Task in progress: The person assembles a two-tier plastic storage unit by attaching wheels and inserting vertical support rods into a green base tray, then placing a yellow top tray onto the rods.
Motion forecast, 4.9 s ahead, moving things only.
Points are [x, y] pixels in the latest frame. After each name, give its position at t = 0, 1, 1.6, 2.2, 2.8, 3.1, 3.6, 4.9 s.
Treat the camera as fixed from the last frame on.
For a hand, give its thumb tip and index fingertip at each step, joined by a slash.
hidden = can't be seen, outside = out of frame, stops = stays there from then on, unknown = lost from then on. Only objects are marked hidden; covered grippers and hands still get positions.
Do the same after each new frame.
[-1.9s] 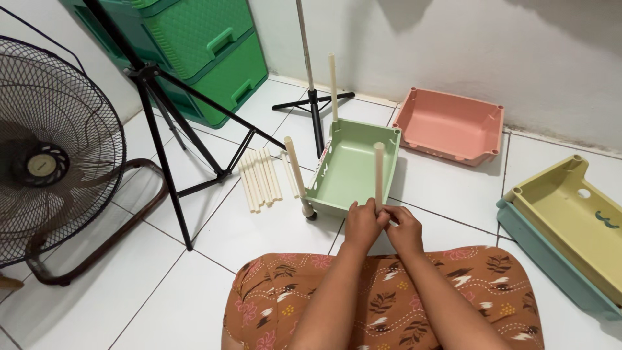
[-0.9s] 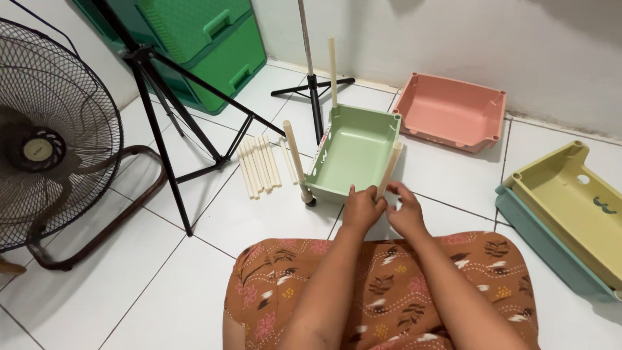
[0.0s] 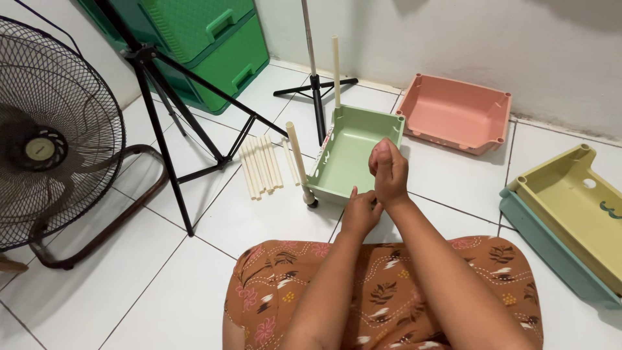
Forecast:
cream plastic rod: [382, 175] [385, 173] [387, 171] [389, 172] [388, 171] [400, 172] [391, 171] [388, 173]
left hand: [382, 202]/[379, 200] [382, 200]/[377, 202] [398, 176]/[396, 171] [402, 180]/[401, 175] [398, 179]/[399, 177] [407, 181]/[408, 174] [400, 179]/[401, 173] [375, 198]/[372, 200]
right hand: [386, 144]/[378, 164] [391, 144]/[383, 164] [395, 140]/[385, 161] [400, 141]/[391, 163] [396, 141]/[388, 162] [415, 139]/[403, 159] [398, 140]/[389, 160] [395, 141]/[392, 161]

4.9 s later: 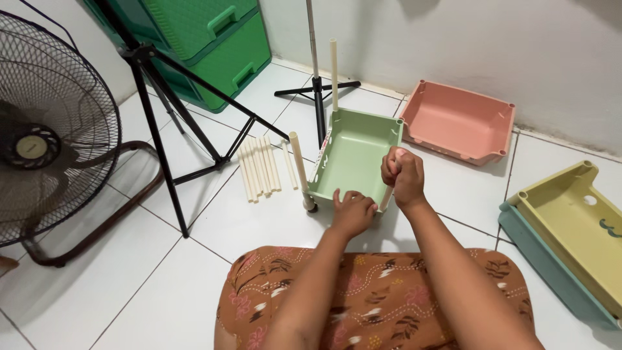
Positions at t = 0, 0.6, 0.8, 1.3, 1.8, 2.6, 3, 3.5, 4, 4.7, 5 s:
light green plastic tray with wheels: [356, 157] [360, 170] [363, 172] [375, 175] [375, 164] [371, 163] stops
cream plastic rod: [392, 185] [379, 191] [377, 196] [370, 198] [329, 169] [319, 164] [318, 162] [314, 166] stops
left hand: [377, 207]/[373, 207] [379, 223]/[371, 218] [378, 228]/[371, 220] [371, 231]/[368, 220] [341, 194]/[333, 179] [330, 157]/[332, 176] [328, 154]/[330, 175] [296, 164]/[308, 166] [302, 193]/[301, 184] [304, 196]/[299, 190] [305, 200]/[300, 195]
right hand: [401, 151]/[396, 172] [390, 214]/[380, 197] [383, 227]/[377, 205] [374, 231]/[376, 219] [366, 217]/[355, 194] [349, 200]/[348, 196] [346, 199]/[346, 194] [314, 203]/[326, 165] [308, 204]/[311, 166] [306, 203]/[310, 164] [303, 203]/[310, 164]

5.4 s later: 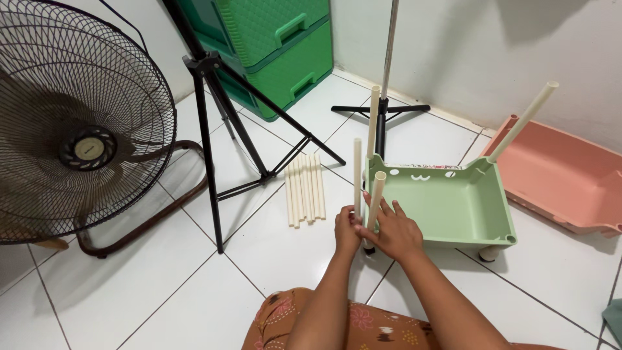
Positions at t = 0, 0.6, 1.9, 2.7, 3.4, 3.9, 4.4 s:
light green plastic tray with wheels: [437, 203] [437, 203] [435, 203] [428, 199] stops
cream plastic rod: [375, 201] [375, 201] [377, 199] [364, 196] stops
cream plastic rod: [358, 178] [417, 178] [536, 213] [562, 211] [531, 197] [537, 195] [528, 196]
left hand: [358, 221]/[355, 208] [364, 207]/[369, 191] [373, 223]/[361, 229] [479, 240]/[486, 231] [474, 242]/[477, 235] stops
right hand: [355, 230]/[368, 193] [377, 205]/[379, 195] [479, 222]/[494, 213] [504, 233]/[515, 227] [493, 231]/[508, 228] stops

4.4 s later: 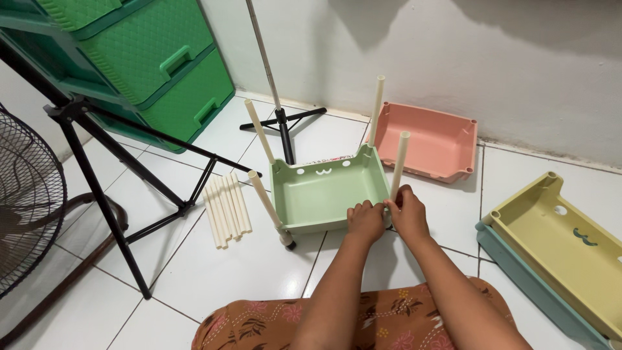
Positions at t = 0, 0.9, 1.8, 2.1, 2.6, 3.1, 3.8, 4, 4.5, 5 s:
right hand: [386, 200]/[398, 197] [386, 202]/[396, 199] [393, 144]/[392, 160] [393, 143]/[394, 160] [389, 149]/[394, 165] [392, 156]/[402, 169] [398, 151]/[406, 165] [397, 152]/[403, 166] [391, 163]/[390, 182] [391, 169]/[394, 185]

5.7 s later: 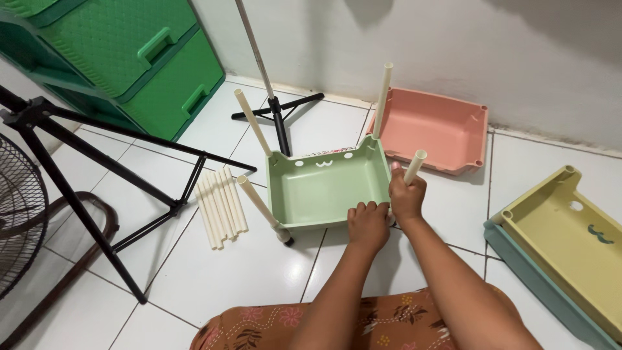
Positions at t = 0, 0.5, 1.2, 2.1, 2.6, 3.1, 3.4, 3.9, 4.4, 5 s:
cream plastic rod: [407, 178] [414, 188] [377, 238] stops
yellow plastic tray: [572, 240] [572, 240] outside [620, 239] [540, 159] [485, 75] [367, 73] [274, 55] [270, 84] [309, 111]
left hand: [387, 216]/[385, 207] [382, 215]/[378, 200] [495, 257]/[508, 245] [518, 262]/[528, 232] [425, 176]/[403, 152] [332, 130]/[328, 113] [268, 122]/[260, 110] [182, 99]/[184, 109] [195, 117]/[197, 125] [234, 147]/[238, 161]
right hand: [396, 165]/[395, 191] [377, 176]/[386, 179] [519, 255]/[537, 235] [575, 285]/[572, 272] [514, 228]/[503, 215] [465, 158]/[459, 152] [371, 147]/[375, 139] [315, 132]/[317, 127] [329, 131]/[347, 111] [379, 148]/[396, 130]

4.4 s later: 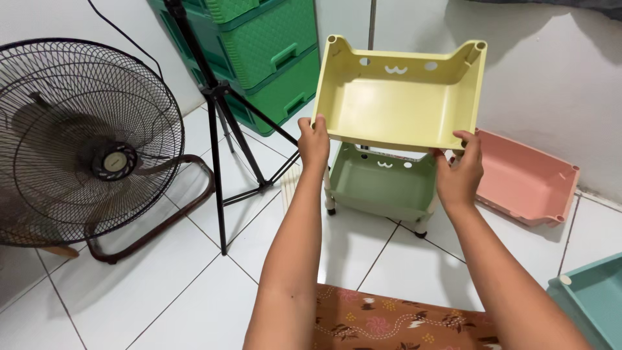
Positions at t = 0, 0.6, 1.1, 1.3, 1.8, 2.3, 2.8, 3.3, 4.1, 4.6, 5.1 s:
yellow plastic tray: [398, 99] [432, 127] [437, 135] [437, 135] [439, 138] [441, 139] [444, 141] [443, 148] [448, 148] [444, 151] [442, 153]
left hand: [320, 115]/[315, 123] [353, 144]/[345, 158] [353, 154]/[353, 171] [353, 154]/[353, 173] [355, 158]/[355, 176] [354, 159]/[357, 175] [356, 161]/[359, 176] [359, 165]/[357, 185] [368, 184]/[360, 176] [358, 188]/[356, 179] [350, 173]/[356, 177]
right hand: [434, 149]/[457, 135] [481, 174]/[502, 161] [485, 180]/[509, 168] [485, 180]/[510, 167] [488, 180]/[513, 168] [493, 180]/[516, 172] [498, 182]/[521, 172] [498, 187]/[520, 177] [504, 188]/[524, 177] [502, 192]/[522, 183] [501, 193]/[518, 186]

